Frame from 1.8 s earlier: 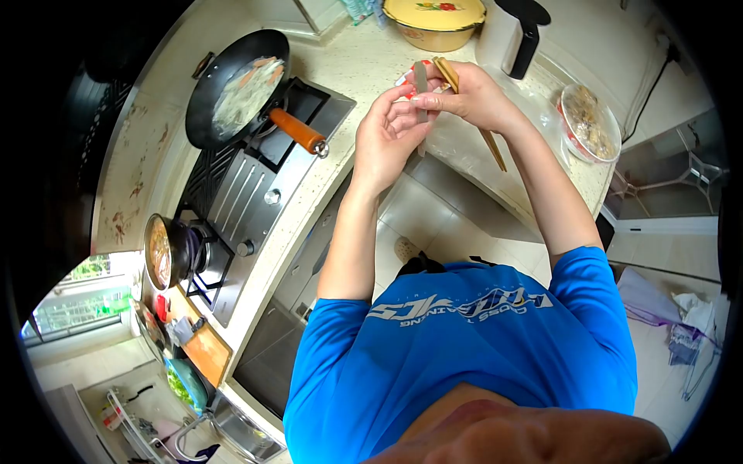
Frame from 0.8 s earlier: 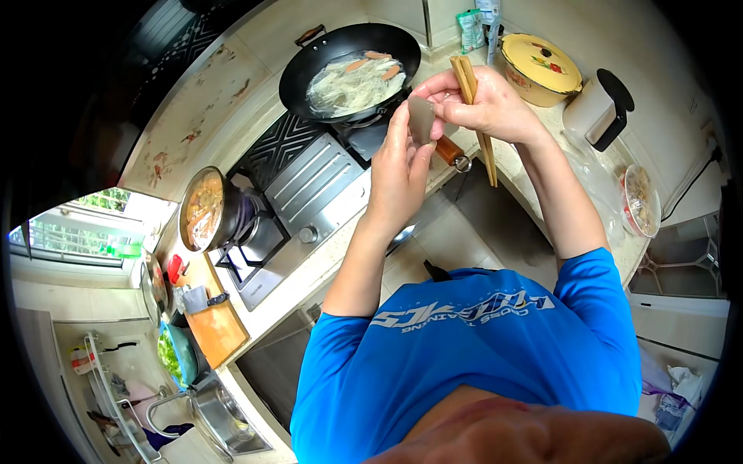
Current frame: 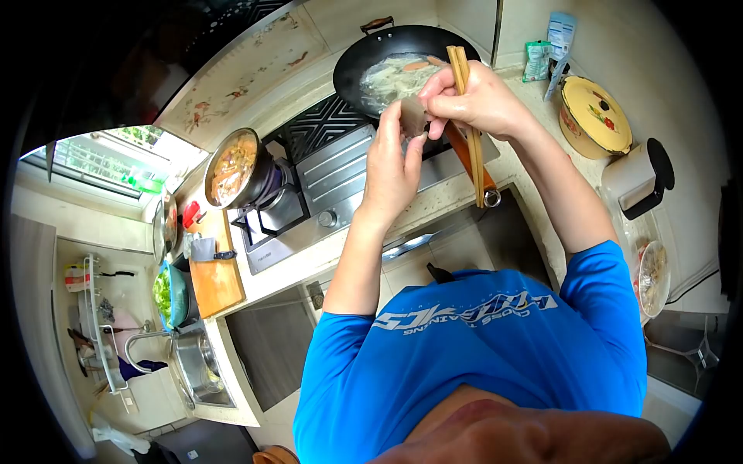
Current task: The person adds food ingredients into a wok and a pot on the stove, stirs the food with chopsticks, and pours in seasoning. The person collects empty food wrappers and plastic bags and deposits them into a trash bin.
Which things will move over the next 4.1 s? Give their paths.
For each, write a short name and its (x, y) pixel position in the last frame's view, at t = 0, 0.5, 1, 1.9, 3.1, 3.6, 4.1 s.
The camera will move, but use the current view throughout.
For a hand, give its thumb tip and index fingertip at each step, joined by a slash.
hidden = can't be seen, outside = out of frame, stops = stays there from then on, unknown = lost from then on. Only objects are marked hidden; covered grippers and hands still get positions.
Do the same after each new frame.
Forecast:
pair of wooden chopsticks: (471, 125) (485, 90) (452, 72) (431, 67) (429, 74) (440, 73) (445, 75)
flat grey noodle strips: (412, 116) (382, 96) (344, 85) (367, 69) (377, 78) (387, 75) (394, 72)
single flat grey noodle strip: hidden (424, 67) (391, 67) hidden hidden hidden hidden
left hand: (419, 137)/(406, 102) (395, 92)/(373, 88) (368, 88)/(350, 74) (379, 78)/(366, 61) (385, 84)/(380, 64) (393, 81)/(386, 52) (398, 82)/(391, 58)
right hand: (428, 103)/(424, 103) (442, 53)/(444, 61) (403, 57)/(407, 58) (384, 59)/(389, 61) (384, 80)/(387, 77) (398, 74)/(398, 72) (401, 63)/(399, 64)

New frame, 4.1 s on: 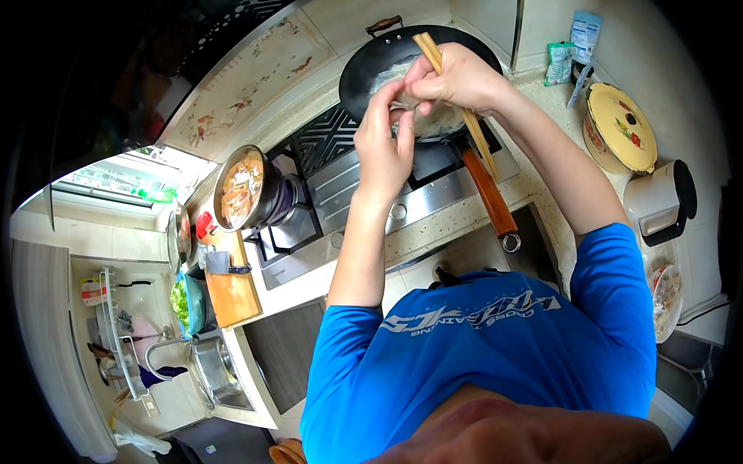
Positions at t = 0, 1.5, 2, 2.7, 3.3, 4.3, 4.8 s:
pair of wooden chopsticks: (463, 106) (442, 55) (448, 74) (479, 51) (492, 60) (489, 65) (429, 58)
flat grey noodle strips: (403, 102) (318, 253) (320, 257) hidden hidden hidden hidden
pink sausage slice: hidden (440, 92) (440, 92) (440, 92) (443, 73) (437, 94) (363, 95)
left hand: (408, 114)/(399, 87) (316, 258)/(314, 249) (316, 269)/(314, 263) (316, 277)/(316, 271) (322, 275)/(321, 269) (320, 278)/(318, 271) (315, 287)/(314, 280)
right hand: (411, 91)/(409, 91) (438, 35)/(441, 42) (440, 59)/(444, 67) (481, 28)/(481, 37) (489, 40)/(493, 47) (504, 38)/(498, 52) (453, 31)/(444, 42)

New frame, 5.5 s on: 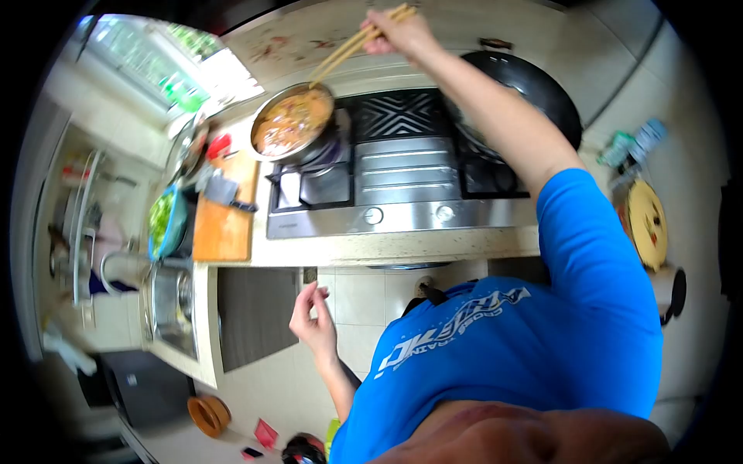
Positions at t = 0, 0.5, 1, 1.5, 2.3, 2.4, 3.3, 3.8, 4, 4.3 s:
pair of wooden chopsticks: (360, 41) (532, 82) (538, 82) (517, 82) (369, 40) (428, 18) (520, 85) (507, 58) (388, 49) (321, 81)
pink sausage slice: hidden (523, 87) (509, 79) (471, 74) hidden hidden hidden hidden hidden hidden
pink sausage slice: (477, 94) (477, 94) (477, 94) (477, 94) (477, 94) (477, 94) (473, 97) (453, 58) (329, 77) hidden
left hand: (316, 292)/(315, 284) (345, 258)/(345, 250) (350, 264)/(350, 257) (354, 263)/(353, 256) (326, 287)/(325, 279) (325, 286)/(324, 279) (361, 266)/(361, 260) (352, 267)/(352, 259) (344, 270)/(344, 263) (335, 279)/(335, 271)
right hand: (375, 14)/(371, 26) (538, 70)/(538, 75) (552, 70)/(545, 76) (545, 77)/(534, 79) (393, 17)/(387, 28) outside/(449, 8) (536, 70)/(528, 79) (537, 51)/(523, 54) (415, 23)/(402, 36) (331, 53)/(329, 66)

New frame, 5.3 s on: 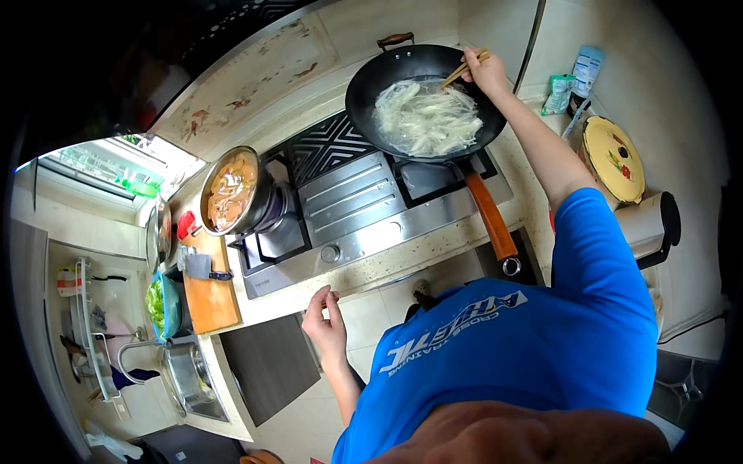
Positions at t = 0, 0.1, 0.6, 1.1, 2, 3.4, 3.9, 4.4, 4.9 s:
pair of wooden chopsticks: (464, 67) (461, 69) (452, 69) (447, 79) (241, 140) (216, 163) (205, 182) (213, 178) (214, 193)
left hand: (330, 296)/(328, 289) (330, 301)/(327, 294) (337, 308)/(334, 302) (348, 316)/(343, 308) (333, 260)/(321, 248) (328, 265)/(315, 252) (329, 262)/(312, 252) (332, 261)/(316, 255) (333, 258)/(316, 256)
right hand: (465, 50)/(464, 60) (466, 48)/(463, 60) (449, 50)/(452, 61) (444, 60)/(446, 70) (242, 101)/(243, 113) (202, 156)/(209, 156) (190, 169)/(199, 173) (201, 175)/(210, 173) (200, 189)/(210, 187)

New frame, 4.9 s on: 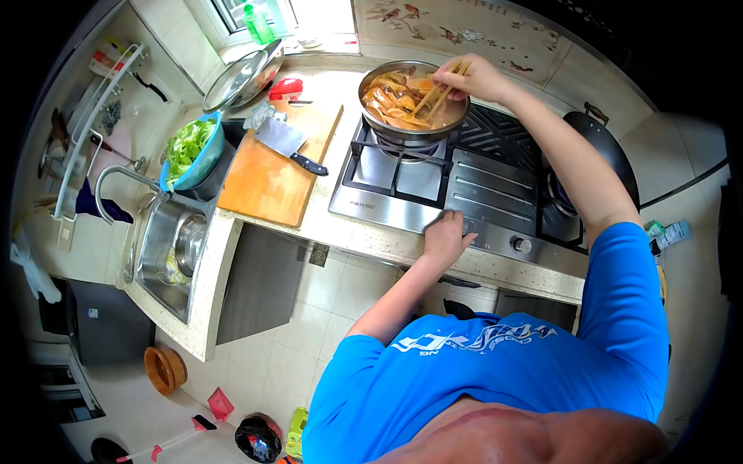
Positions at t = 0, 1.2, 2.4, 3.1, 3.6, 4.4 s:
pair of wooden chopsticks: (441, 89) (453, 78) (434, 78) (489, 71) (498, 79) (630, 166)
right hand: (435, 72)/(436, 79) (447, 64)/(450, 67) (419, 75)/(423, 71) (508, 61)/(497, 66) (526, 68)/(511, 71) (660, 197)/(650, 187)

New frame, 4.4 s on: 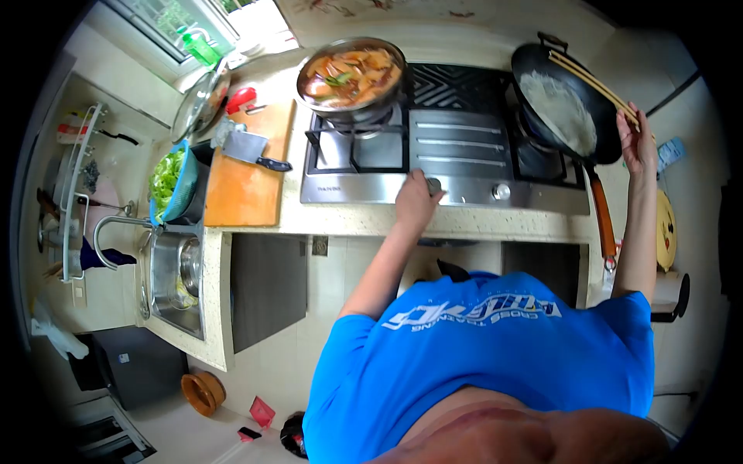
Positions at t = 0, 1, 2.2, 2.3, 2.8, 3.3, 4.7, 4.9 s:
pair of wooden chopsticks: (598, 85) (627, 178) (623, 160) (623, 161) (619, 164) (606, 159) hidden hidden
green and white seasoning bag: (643, 157) (643, 157) (643, 157) (643, 157) (646, 156) (640, 165) (631, 105) (630, 97)
round silver stove knob: (432, 186) (504, 188) stops
left hand: (441, 193)/(425, 178) (493, 201)/(483, 168) (620, 159)/(626, 174) (620, 161)/(626, 176) (615, 165)/(622, 180) (602, 161)/(611, 178) unknown
right hand: (639, 112)/(626, 103) (650, 184)/(640, 177) (640, 176)/(641, 180) (631, 178)/(633, 183) (629, 155)/(640, 167) (639, 174)/(641, 176) (640, 97)/(640, 100) (643, 93)/(644, 99)

